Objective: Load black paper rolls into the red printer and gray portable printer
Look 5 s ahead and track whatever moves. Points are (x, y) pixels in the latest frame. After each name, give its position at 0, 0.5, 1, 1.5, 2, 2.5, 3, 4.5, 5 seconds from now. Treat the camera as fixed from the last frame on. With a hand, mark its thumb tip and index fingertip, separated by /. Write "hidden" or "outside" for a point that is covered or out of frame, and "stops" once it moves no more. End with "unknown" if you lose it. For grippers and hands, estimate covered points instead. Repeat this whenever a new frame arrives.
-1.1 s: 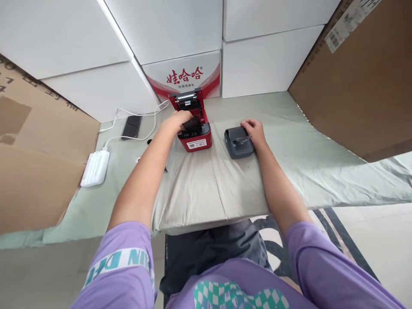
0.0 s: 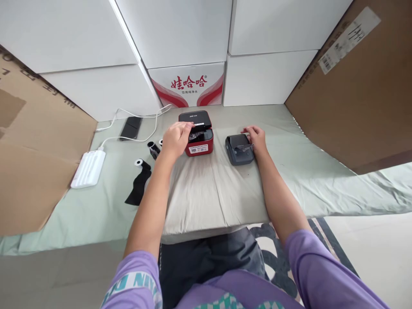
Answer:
left hand: (189, 122)/(196, 128) (186, 121)/(191, 118) (185, 124)/(188, 122) (177, 118)/(179, 107) (184, 126)/(184, 115) (185, 128)/(187, 125) (185, 129)/(188, 125) (224, 158)/(226, 147) (223, 156)/(225, 146)
right hand: (247, 125)/(246, 130) (206, 108)/(205, 111) (203, 112)/(204, 120) (191, 115)/(192, 114) (199, 123)/(199, 119) (201, 124)/(200, 119) (202, 125)/(201, 119) (252, 127)/(247, 128) (263, 126)/(258, 129)

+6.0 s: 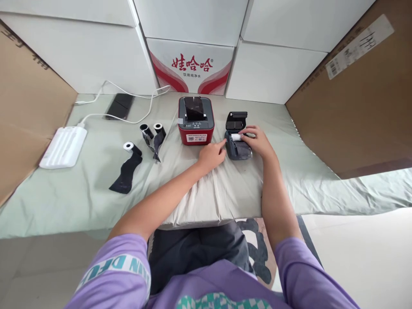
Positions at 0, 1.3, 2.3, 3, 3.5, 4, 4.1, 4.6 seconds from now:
black paper roll: (237, 137) (167, 140) (170, 143) stops
black paper roll: (131, 150) (131, 150) (236, 109) (252, 125) (248, 125) (251, 125) (251, 125) (250, 128)
left hand: (222, 150)/(226, 140) (223, 148)/(228, 148) (224, 148)/(227, 150) stops
right hand: (242, 137)/(239, 134) (166, 145)/(164, 139) (237, 110)/(231, 107) (246, 130)/(250, 116) (242, 134)/(250, 117) (246, 135)/(253, 116) (246, 134)/(253, 116) (246, 129)/(252, 122)

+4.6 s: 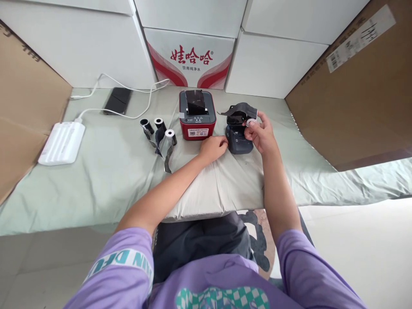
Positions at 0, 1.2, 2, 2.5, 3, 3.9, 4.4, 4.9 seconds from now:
black paper roll: (251, 121) (244, 124) (241, 124) (239, 125) (238, 125) (242, 125) (240, 130) (240, 129)
left hand: (225, 143)/(228, 145) (229, 140)/(227, 117) (224, 138)/(227, 120) (225, 139)/(228, 121) (225, 139)/(227, 122) (225, 139)/(229, 127) stops
right hand: (249, 122)/(254, 115) (238, 129)/(244, 121) (237, 121)/(241, 120) (234, 123)/(239, 122) (233, 123)/(242, 123) (241, 130)/(241, 123) (238, 137)/(238, 131) (244, 133)/(241, 128)

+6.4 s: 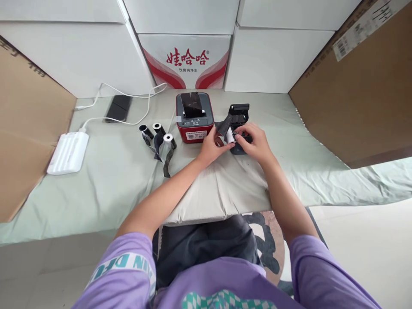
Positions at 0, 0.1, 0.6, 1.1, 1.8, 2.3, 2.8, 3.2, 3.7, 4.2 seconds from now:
black paper roll: (229, 135) (225, 136) (241, 125) (240, 128) (240, 132) hidden hidden hidden hidden hidden
left hand: (237, 145)/(225, 132) (237, 146)/(224, 133) (231, 149)/(233, 126) (229, 145)/(232, 130) (228, 149)/(238, 139) (228, 146)/(232, 131) (222, 147)/(235, 133) (223, 147)/(235, 133) (224, 142)/(232, 133) (177, 119)/(169, 125)
right hand: (235, 137)/(233, 135) (232, 139)/(231, 137) (244, 128)/(240, 123) (244, 128)/(237, 125) (248, 117)/(245, 114) (251, 118)/(241, 118) (243, 133)/(240, 121) (243, 133)/(239, 122) (247, 123)/(243, 119) (248, 122)/(245, 121)

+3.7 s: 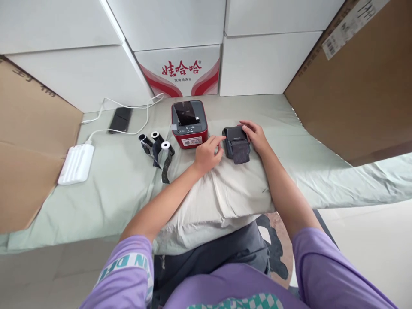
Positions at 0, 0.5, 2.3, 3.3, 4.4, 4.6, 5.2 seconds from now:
black paper roll: hidden hidden (183, 108) (125, 153) stops
left hand: (219, 146)/(226, 137) (172, 128)/(164, 134) (178, 117)/(178, 111) (196, 138)/(200, 126) (220, 151)/(222, 136) stops
right hand: (241, 127)/(238, 123) (241, 126)/(239, 124) (244, 123)/(243, 124) (243, 123)/(242, 124) (247, 120)/(240, 122) (252, 118)/(244, 120) (262, 120)/(248, 118)

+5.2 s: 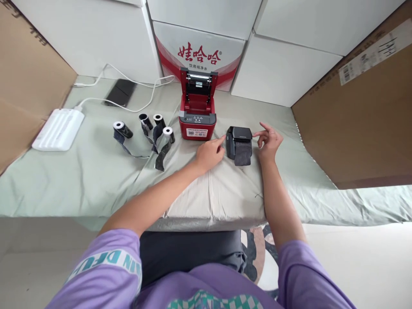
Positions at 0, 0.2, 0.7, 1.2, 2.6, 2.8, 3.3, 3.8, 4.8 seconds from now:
black paper roll: hidden (239, 137) (239, 137) (239, 137) (106, 96) (120, 109) (129, 127) (134, 129) (134, 129)
right hand: (273, 127)/(256, 123) (271, 126)/(257, 120) (245, 131)/(243, 131) (242, 139)/(241, 134) (114, 100)/(101, 88) (129, 110)/(116, 103) (137, 125)/(130, 124) (190, 74)/(185, 75) (254, 119)/(247, 116)

